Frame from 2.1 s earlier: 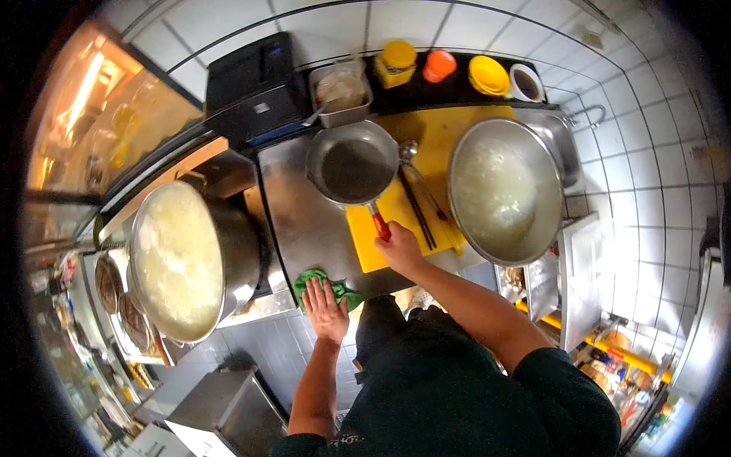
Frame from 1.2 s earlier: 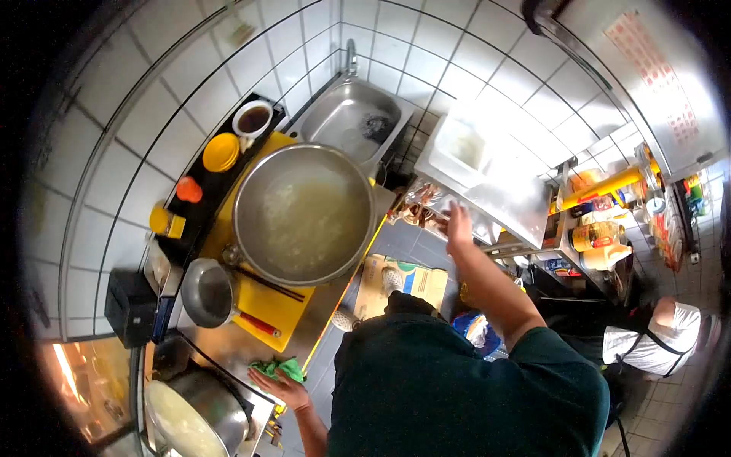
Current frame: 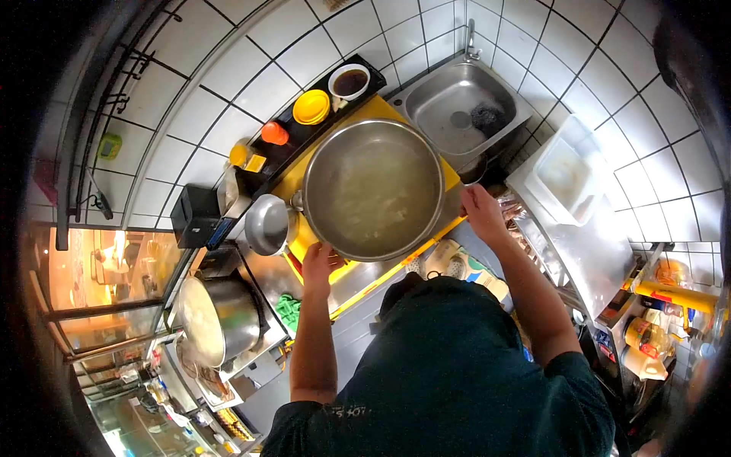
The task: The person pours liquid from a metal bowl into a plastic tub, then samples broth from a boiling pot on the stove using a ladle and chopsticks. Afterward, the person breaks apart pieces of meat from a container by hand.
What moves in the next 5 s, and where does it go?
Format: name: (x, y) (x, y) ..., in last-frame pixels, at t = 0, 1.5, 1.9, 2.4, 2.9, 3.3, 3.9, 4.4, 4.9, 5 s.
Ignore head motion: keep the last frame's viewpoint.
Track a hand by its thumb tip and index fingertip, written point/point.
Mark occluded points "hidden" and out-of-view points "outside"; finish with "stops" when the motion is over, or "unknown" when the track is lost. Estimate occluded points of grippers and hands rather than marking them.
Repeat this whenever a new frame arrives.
large metal bowl: (373, 190) (383, 194) (429, 164) (525, 133) (557, 135) (555, 132) (561, 135) stops
left hand: (326, 245)/(328, 245) (313, 210)/(315, 208) (346, 154)/(352, 145) (464, 83)/(467, 81) (525, 76)/(524, 76) (523, 68)/(521, 67) (539, 73)/(535, 73) (551, 79)/(550, 78) (543, 73)/(541, 72) (546, 74)/(543, 73)
right hand: (464, 194)/(467, 197) (449, 219)/(454, 225) (501, 220)/(500, 230) (587, 217)/(575, 224) (608, 215)/(599, 222) stops

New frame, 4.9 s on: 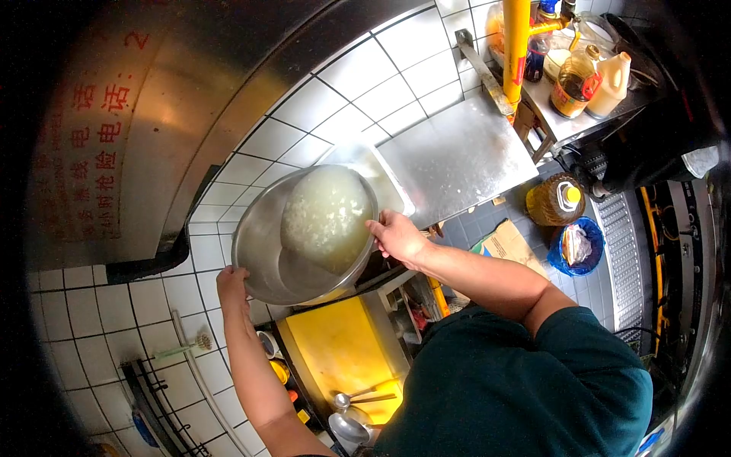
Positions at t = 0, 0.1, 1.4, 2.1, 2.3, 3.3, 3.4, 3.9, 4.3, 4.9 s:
large metal bowl: (305, 235) (305, 236) (303, 235) (302, 235) (301, 235) (299, 242) (299, 242) (297, 246) stops
left hand: (245, 272)/(245, 271) (244, 272)/(244, 272) (240, 266)/(239, 268) (240, 267)/(240, 266) (238, 266)/(238, 266) (235, 271)/(234, 271) (235, 272)/(233, 271) (233, 272)/(233, 270) (230, 271)/(230, 271) (225, 266)/(226, 265)
right hand: (367, 222)/(373, 232) (368, 222)/(374, 233) (366, 223)/(373, 235) (365, 224)/(372, 236) (365, 225)/(371, 237) (363, 233)/(370, 243) (363, 235)/(369, 244) (363, 240)/(369, 251) (361, 244)/(367, 255) (360, 249)/(364, 258)

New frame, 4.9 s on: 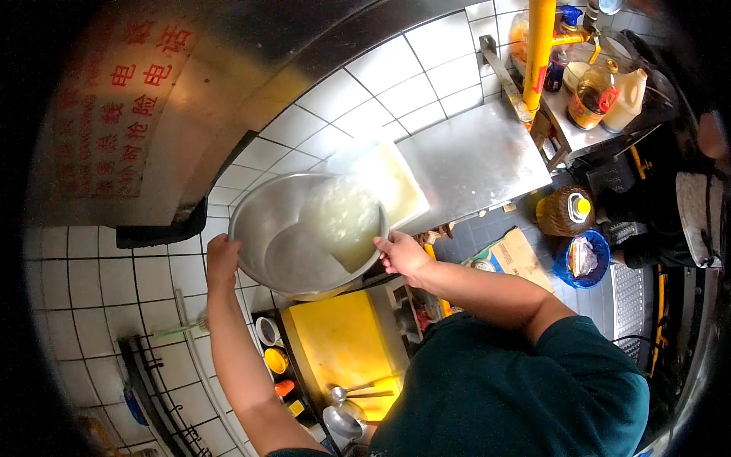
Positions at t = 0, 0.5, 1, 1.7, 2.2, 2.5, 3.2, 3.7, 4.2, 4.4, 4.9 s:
large metal bowl: (308, 234) (307, 228) (308, 223) (316, 199) (328, 183) (328, 181) (324, 211) (424, 195) (489, 182) (480, 171) (451, 165)
white plastic tub: (384, 179) (384, 179) (384, 179) (384, 179) (384, 179) (384, 179) (384, 179) (384, 179) (384, 179) (384, 179) (358, 196)
left hand: (237, 246)/(238, 245) (237, 236)/(238, 236) (238, 221)/(234, 224) (258, 163)/(251, 172) (307, 123)/(298, 127) (303, 124)/(289, 135) (257, 249)/(254, 252) (374, 260)/(375, 272) (443, 225)/(443, 220) (415, 234)/(419, 235) (377, 227)/(376, 221)
right hand: (375, 239)/(378, 248) (376, 237)/(379, 247) (380, 236)/(377, 244) (380, 236)/(377, 245) (370, 239)/(372, 246) (375, 237)/(380, 246) (404, 211)/(400, 214) (517, 186)/(520, 188) (557, 196)/(557, 202) (546, 191)/(546, 196) (532, 185)/(531, 189)

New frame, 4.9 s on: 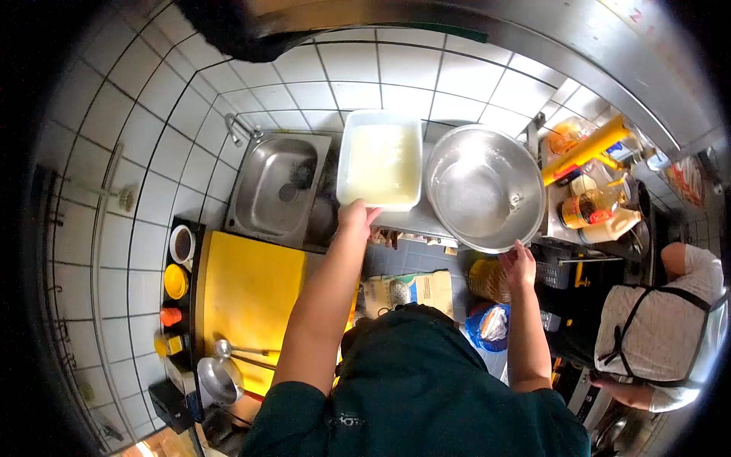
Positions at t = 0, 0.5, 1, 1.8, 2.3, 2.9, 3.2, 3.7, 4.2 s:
yellow-handled ladle: (250, 351) (250, 351) (250, 351) (250, 351) (250, 351) (250, 351) (249, 352) (260, 310) (336, 198)
left hand: (365, 200)/(365, 193) (352, 189)/(359, 197) (287, 351)/(274, 344) (297, 421)/(297, 418) (332, 407)/(331, 408) (285, 366)/(276, 369) (274, 351)/(260, 359) (284, 343)/(274, 337) (323, 243)/(320, 232)
right hand: (518, 242)/(515, 244) (539, 267)/(522, 274) (404, 320)/(410, 321) (301, 361)/(310, 348) (301, 347)/(300, 333) (311, 317)/(310, 302) (325, 306)/(323, 292) (334, 304)/(333, 291) (365, 301)/(370, 291)

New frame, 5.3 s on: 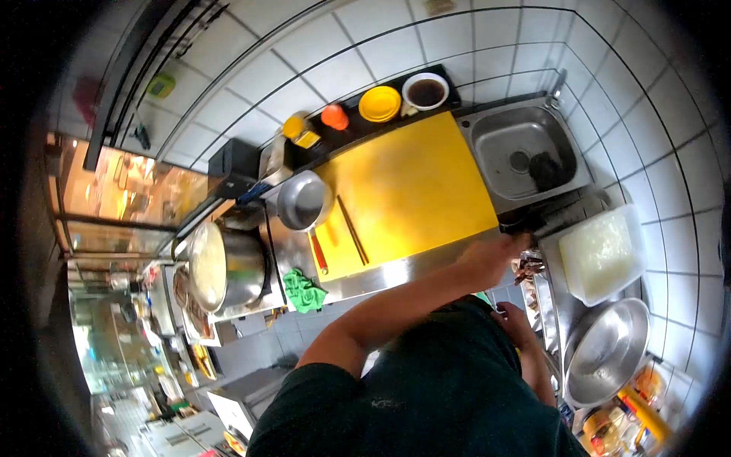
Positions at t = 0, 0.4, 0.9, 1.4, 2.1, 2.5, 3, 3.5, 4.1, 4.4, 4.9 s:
yellow-handled ladle: (554, 219) (319, 236) (307, 223) stops
pair of dark chopsticks: (352, 230) (352, 230) (351, 224) (368, 242) (355, 227) (378, 220) hidden hidden (375, 351) (382, 346) (357, 379)
left hand: (507, 260)/(523, 234) (335, 268)/(332, 261) (297, 291)/(280, 278) (326, 395)/(323, 393) (309, 353)/(307, 350) (289, 336)/(290, 336) (277, 308)/(281, 308) (287, 311)/(287, 311) (219, 354)/(207, 350) (206, 341)/(193, 337) (204, 326)/(196, 317)
right hand: (493, 315)/(499, 306) (441, 283)/(436, 270) (358, 264)/(351, 260) (369, 286)/(360, 278) (326, 228)/(335, 225) (356, 229)/(365, 223) (415, 369)/(423, 366) (402, 394)/(418, 393) (362, 340)/(369, 341) (371, 336)/(376, 337) (351, 371)/(358, 372)

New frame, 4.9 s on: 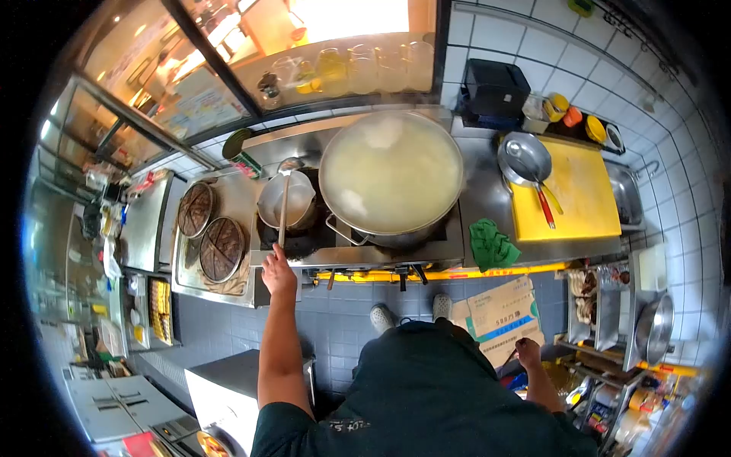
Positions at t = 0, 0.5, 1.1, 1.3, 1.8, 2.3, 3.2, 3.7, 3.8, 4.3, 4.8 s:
pair of dark chopsticks: (511, 355) (502, 352) (513, 334) (525, 311) (525, 253) (526, 254) (528, 216) (477, 202) (475, 202) (470, 191) (481, 187)
long wooden-handled ladle: (283, 211) (272, 196) (348, 176) (359, 171) (356, 187) (352, 218) (363, 221) (377, 234) (377, 237) (381, 240) (375, 231)
left hand: (282, 265)/(274, 245) (277, 257)/(266, 240) (312, 238)/(327, 210) (322, 224)/(342, 201) (333, 219)/(349, 201) (349, 243)/(353, 228) (326, 283)/(335, 261) (341, 305)/(349, 278) (343, 308)/(348, 279) (350, 320)/(352, 288) (349, 322)/(346, 287)
right hand: (517, 343)/(518, 345) (511, 336)/(513, 338) (519, 329)/(520, 331) (534, 309)/(534, 307) (535, 261)/(535, 255) (547, 263)/(544, 261) (561, 237)/(556, 226) (498, 213)/(496, 202) (493, 213)/(492, 203) (497, 202)/(493, 195) (517, 202)/(512, 194)

